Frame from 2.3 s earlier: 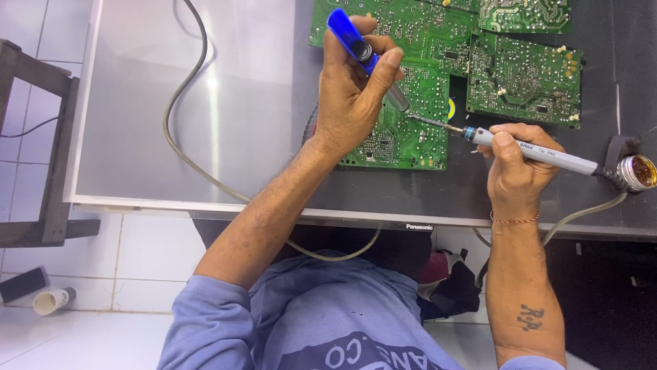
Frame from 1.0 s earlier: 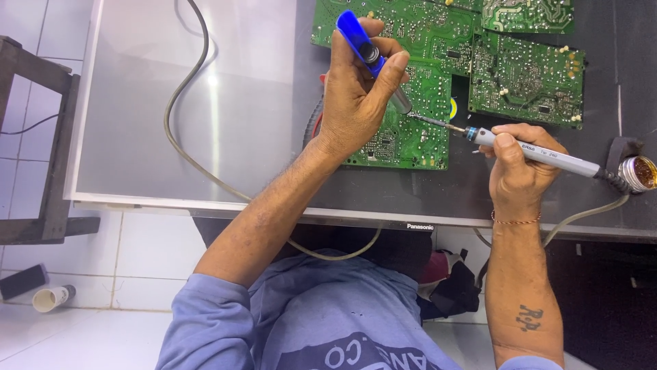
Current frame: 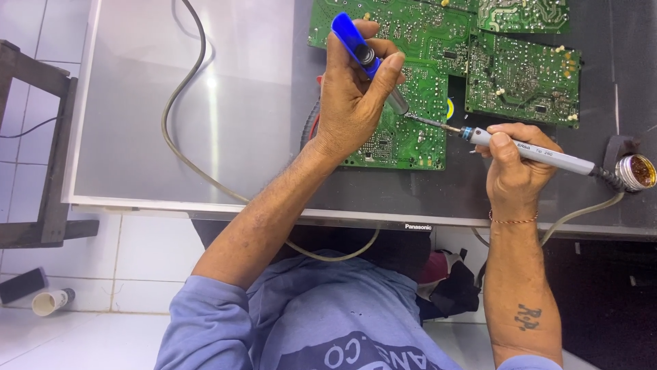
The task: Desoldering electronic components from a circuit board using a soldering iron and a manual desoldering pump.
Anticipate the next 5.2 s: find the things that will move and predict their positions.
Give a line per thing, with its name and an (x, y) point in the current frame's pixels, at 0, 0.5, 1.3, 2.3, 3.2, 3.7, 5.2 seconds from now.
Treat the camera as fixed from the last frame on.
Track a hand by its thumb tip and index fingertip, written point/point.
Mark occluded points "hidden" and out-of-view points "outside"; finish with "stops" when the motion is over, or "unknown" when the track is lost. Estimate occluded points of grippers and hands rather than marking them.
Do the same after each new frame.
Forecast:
blue and silver desoldering pump: (374, 68) (374, 68) (359, 61) (353, 55) (322, 39) (362, 54) (383, 71)
left hand: (396, 60)/(377, 33) (392, 58)/(376, 36) (379, 46)/(355, 23) (353, 29)/(355, 16) (319, 1)/outside (371, 11)/(364, 5) (409, 61)/(393, 23)

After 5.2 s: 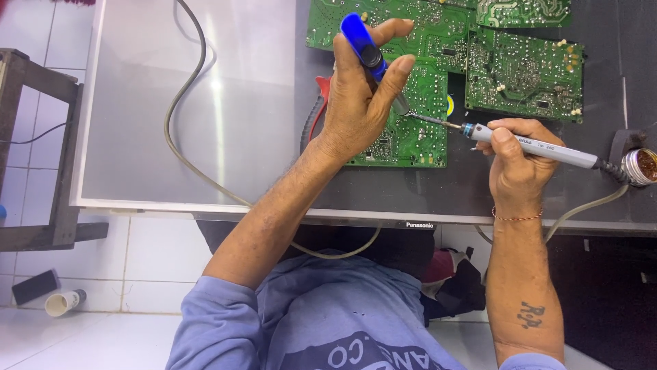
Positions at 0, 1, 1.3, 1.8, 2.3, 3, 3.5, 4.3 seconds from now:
blue and silver desoldering pump: (379, 70) (377, 72) (376, 71) (357, 61) (364, 65) (366, 67) (365, 67) (351, 48)
left hand: (404, 60)/(387, 22) (402, 61)/(381, 31) (399, 61)/(380, 37) (375, 45)/(352, 24) (384, 54)/(359, 26) (387, 54)/(362, 29) (386, 53)/(359, 28) (359, 26)/(342, 8)

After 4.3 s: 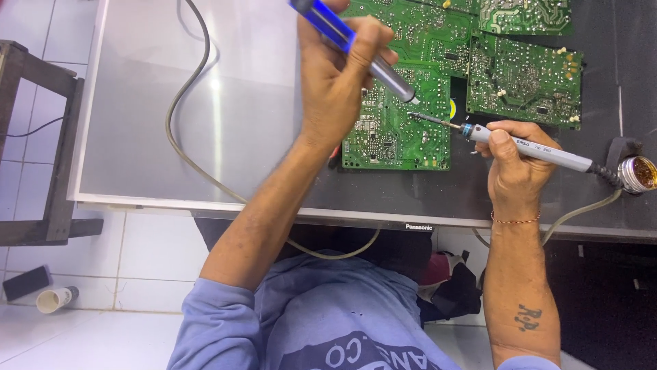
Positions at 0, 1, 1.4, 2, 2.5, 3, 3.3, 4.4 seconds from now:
blue and silver desoldering pump: (357, 49) (283, 37) (328, 41) (381, 58) (382, 64) (380, 64) (352, 48) (359, 58)
left hand: (366, 27)/(350, 9) outside outside (410, 57)/(381, 31) (410, 62)/(383, 35) (402, 59)/(380, 43) (360, 34)/(341, 20) (377, 47)/(355, 25)

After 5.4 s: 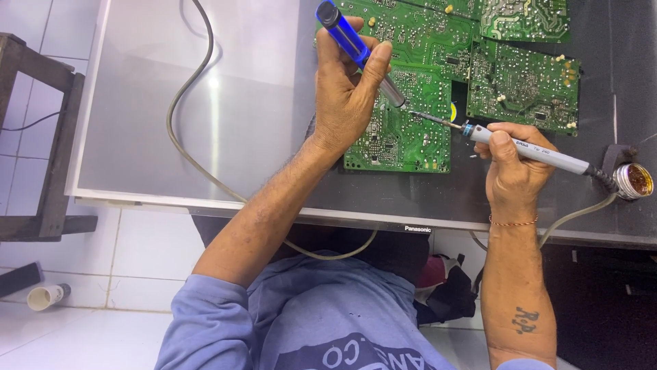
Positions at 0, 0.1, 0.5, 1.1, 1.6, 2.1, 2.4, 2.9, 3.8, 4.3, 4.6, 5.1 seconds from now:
blue and silver desoldering pump: (366, 61) (366, 61) (370, 62) (328, 34) (310, 45) (379, 38) (386, 48) (386, 58) (353, 46) (368, 56) stops
left hand: (384, 50)/(363, 28) (385, 50)/(364, 30) (389, 52)/(367, 31) outside outside/(312, 2) (390, 6)/outside (411, 45)/(384, 12) (408, 55)/(384, 27) (367, 31)/(344, 10) (385, 47)/(362, 23) (387, 47)/(363, 23) (384, 45)/(358, 18)

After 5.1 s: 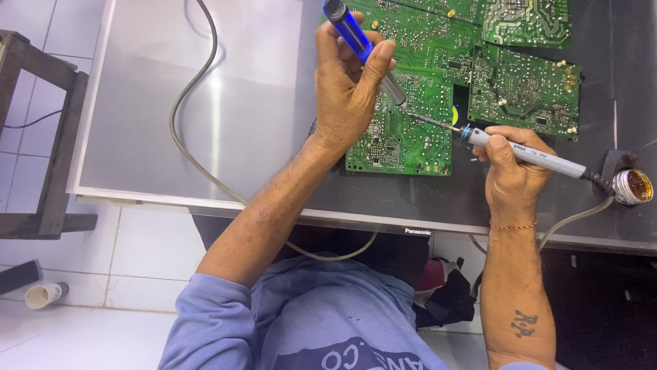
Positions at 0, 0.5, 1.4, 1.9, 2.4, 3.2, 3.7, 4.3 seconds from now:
blue and silver desoldering pump: (370, 57) (344, 34) (337, 33) (391, 59) (386, 61) (365, 54) (373, 62) (367, 57)
left hand: (387, 48)/(362, 22) outside outside (415, 61)/(393, 30) (409, 62)/(388, 34) (379, 45)/(358, 22) (388, 55)/(368, 33) (384, 48)/(361, 28)

